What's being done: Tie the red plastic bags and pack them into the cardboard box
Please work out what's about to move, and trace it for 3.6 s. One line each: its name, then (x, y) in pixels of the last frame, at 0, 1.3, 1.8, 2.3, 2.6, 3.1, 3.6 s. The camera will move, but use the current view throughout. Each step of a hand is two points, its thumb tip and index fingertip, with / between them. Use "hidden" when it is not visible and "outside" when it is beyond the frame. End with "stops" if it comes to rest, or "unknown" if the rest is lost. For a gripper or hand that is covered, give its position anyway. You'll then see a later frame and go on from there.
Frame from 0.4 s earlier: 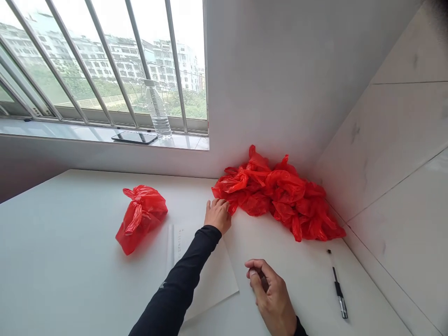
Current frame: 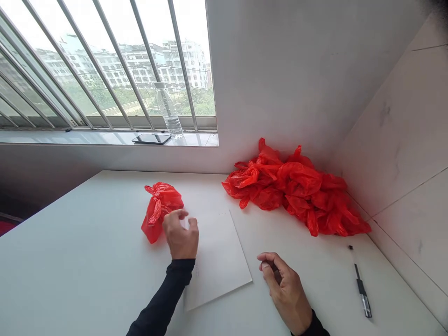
red plastic bag with packets inside: hidden hidden hidden hidden (263, 197) (258, 212) (285, 308)
right hand: (264, 262)/(258, 262) (275, 287)/(272, 279) (267, 269)/(264, 262) (239, 202)/(242, 194) (243, 202)/(246, 197) (276, 202)/(270, 197) (303, 333)/(290, 327)

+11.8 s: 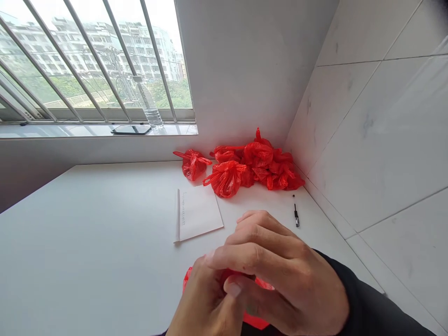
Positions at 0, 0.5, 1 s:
red plastic bag with packets inside: (234, 294) (228, 277) (224, 271)
right hand: (232, 282)/(209, 261) (236, 241)/(237, 243) (232, 247)/(221, 238)

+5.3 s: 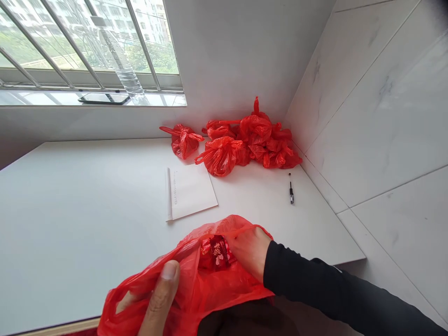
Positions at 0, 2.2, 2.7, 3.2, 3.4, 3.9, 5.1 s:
red plastic bag with packets inside: (203, 271) (206, 205) (228, 195) (220, 211) (216, 212) (214, 221) (197, 216)
right hand: (247, 247)/(236, 248) (178, 205)/(168, 205) (211, 175)/(197, 172) (213, 172)/(215, 177) (211, 184)/(212, 189) (204, 182)/(191, 188) (219, 178)/(225, 180)

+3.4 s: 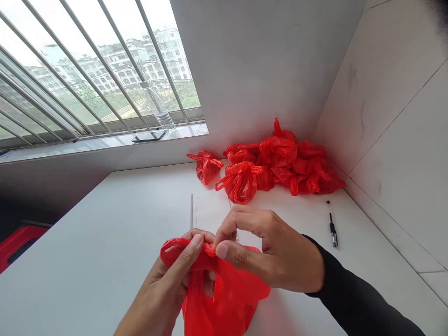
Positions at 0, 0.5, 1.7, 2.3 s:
red plastic bag with packets inside: (224, 291) (227, 288) (213, 264) (162, 224)
left hand: (209, 239)/(215, 257) (202, 278)/(221, 257) (175, 297)/(176, 267) (149, 207)/(144, 213)
right hand: (219, 252)/(221, 258) (218, 232)/(205, 236) (238, 215)/(245, 219) (221, 217)/(227, 231)

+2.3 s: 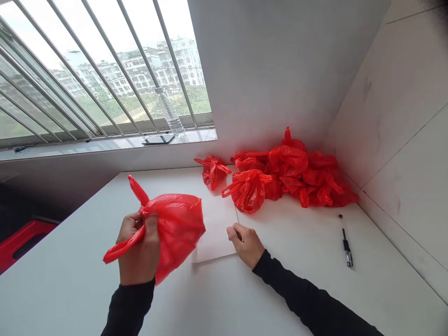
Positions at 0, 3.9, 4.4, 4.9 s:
red plastic bag with packets inside: (171, 231) (182, 168) stops
right hand: (228, 225)/(234, 241) (301, 266)/(292, 257) (336, 241)/(343, 231) (338, 246)/(342, 234)

